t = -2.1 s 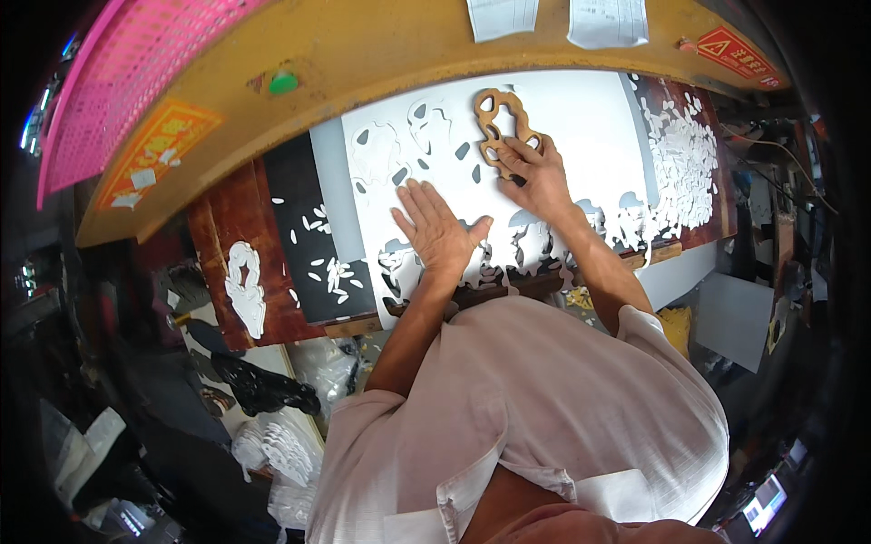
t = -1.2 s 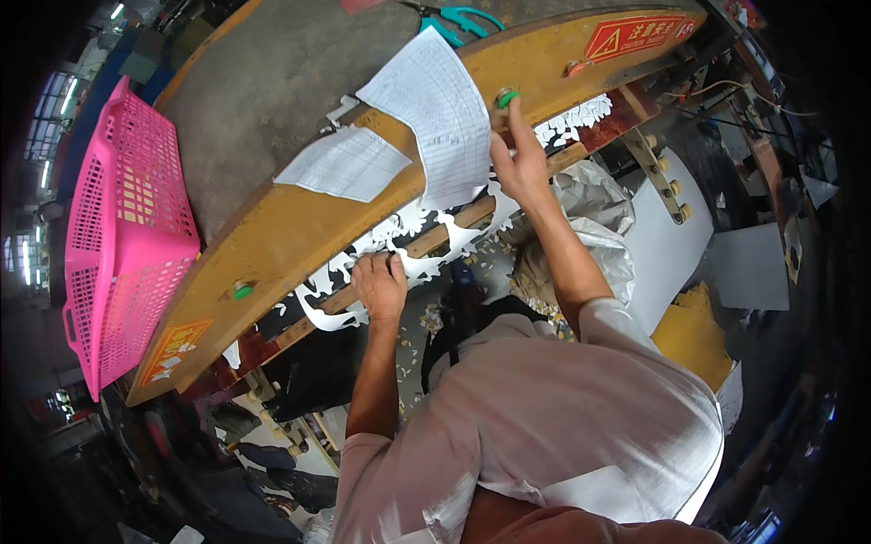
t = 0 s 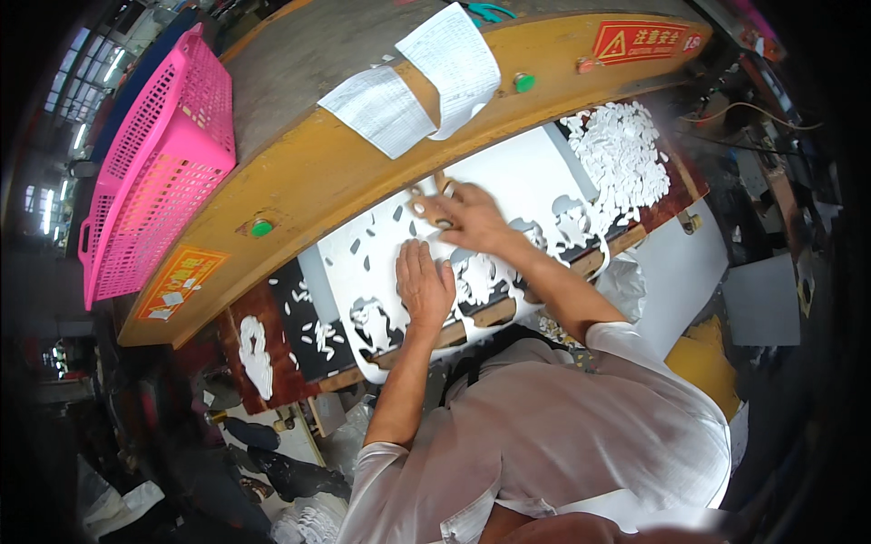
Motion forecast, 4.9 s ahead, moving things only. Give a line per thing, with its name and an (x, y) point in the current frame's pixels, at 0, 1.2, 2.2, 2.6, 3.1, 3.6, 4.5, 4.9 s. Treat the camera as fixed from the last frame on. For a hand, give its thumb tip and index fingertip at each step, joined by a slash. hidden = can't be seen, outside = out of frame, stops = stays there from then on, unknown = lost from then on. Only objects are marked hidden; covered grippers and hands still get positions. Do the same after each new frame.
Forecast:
brown cutting die: (435, 204) (448, 203) (499, 220) hidden hidden hidden (503, 91) (501, 85)
white sheet with cutouts: (456, 245) (425, 243) (452, 283) (526, 246) (523, 193) (510, 131) (475, 86) (475, 86)
red-brown wooden sliding board: (460, 256) (438, 268) (466, 308) (532, 272) (534, 200) (521, 137) (483, 93) (483, 93)
left hand: (445, 264)/(424, 242) (458, 277)/(450, 249) (455, 291)/(446, 261) (541, 301)/(532, 288) (506, 218)/(496, 219) (501, 148)/(493, 152) (516, 121)/(511, 112) (504, 101)/(495, 87)
right hand: (444, 235)/(435, 199) (448, 211)/(446, 192) (523, 218)/(518, 205) (605, 227)/(602, 215) (544, 206)/(543, 202) (526, 141)/(526, 138) (506, 94)/(498, 87) (505, 88)/(497, 82)

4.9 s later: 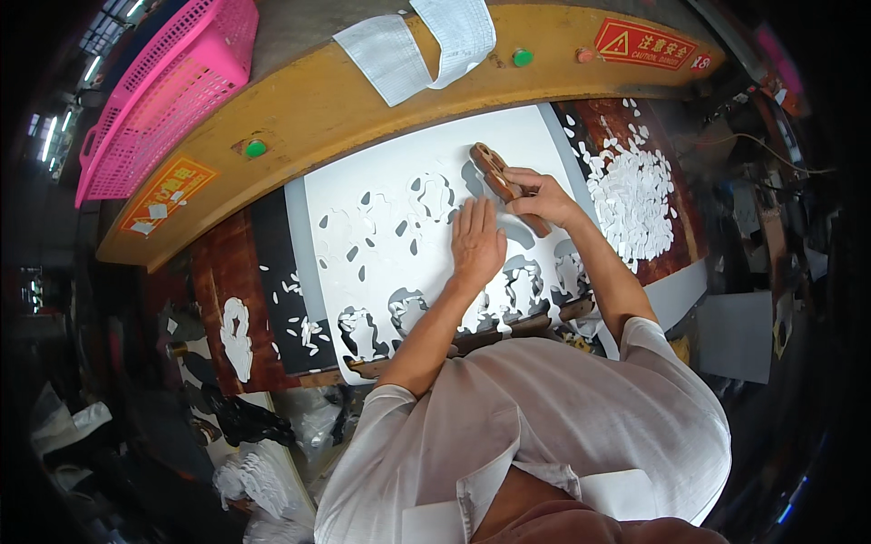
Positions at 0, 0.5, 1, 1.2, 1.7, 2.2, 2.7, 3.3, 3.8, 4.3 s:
brown cutting die: (506, 186) (546, 169) (602, 164) (565, 181) (566, 185) (556, 178) (539, 193) (539, 218) hidden hidden
white sheet with cutouts: (438, 231) (438, 231) (438, 231) (438, 231) (438, 231) (438, 231) (438, 231) (462, 285) (456, 326) (456, 353)
red-brown wooden sliding board: (449, 242) (449, 242) (449, 242) (449, 242) (449, 242) (449, 242) (449, 242) (483, 284) (471, 317) (465, 339)
left hand: (500, 234)/(492, 202) (510, 250)/(503, 218) (509, 255)/(498, 228) (514, 249)/(506, 225) (494, 203)/(482, 191) (518, 239)/(508, 204) (499, 256)/(502, 219) (459, 341)/(456, 330) (463, 351)/(456, 348) (461, 358)/(455, 358)
right hand: (510, 208)/(501, 176) (553, 188)/(544, 164) (604, 203)/(607, 171) (566, 222)/(569, 193) (562, 228)/(563, 202) (551, 218)/(557, 191) (539, 239)/(537, 212) (619, 257)/(621, 243) (560, 347)/(595, 312) (556, 342)/(559, 336)

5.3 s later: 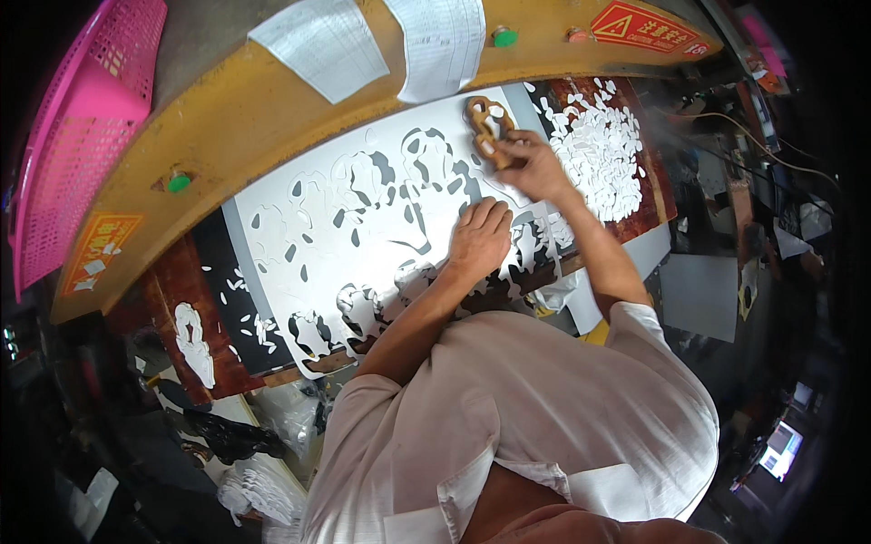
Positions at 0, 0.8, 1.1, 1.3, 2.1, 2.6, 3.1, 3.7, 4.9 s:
brown cutting die: (493, 133) (612, 169) (563, 126) (548, 132) (556, 170) stops
left hand: (505, 236)/(508, 215) (499, 233)/(505, 215) (503, 248)/(506, 230) (506, 263)/(503, 245) (501, 258)/(487, 239) (494, 262)/(472, 251) (495, 260)/(478, 254) (410, 294)/(395, 281) (393, 267)/(379, 243)
right hand: (497, 171)/(495, 144) (641, 173)/(616, 161) (560, 160)/(558, 125) (552, 175)/(549, 144) (511, 210)/(493, 203) (543, 254)/(541, 253) (532, 241)/(514, 211) (434, 271)/(424, 257) (414, 258)/(401, 241)

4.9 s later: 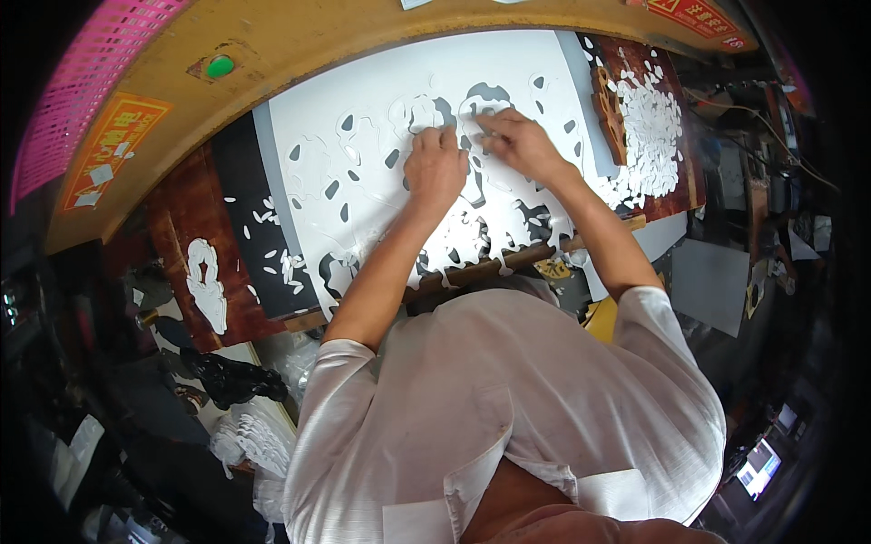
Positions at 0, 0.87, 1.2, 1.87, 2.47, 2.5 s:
left hand: (461, 153)/(452, 129) (382, 151)/(388, 126) (389, 151)/(398, 125) (413, 165)/(404, 142) (406, 171)/(395, 151) (406, 175)/(392, 156)
right hand: (487, 144)/(476, 128) (418, 142)/(404, 130) (431, 146)/(433, 143) (452, 178)/(435, 177) stops

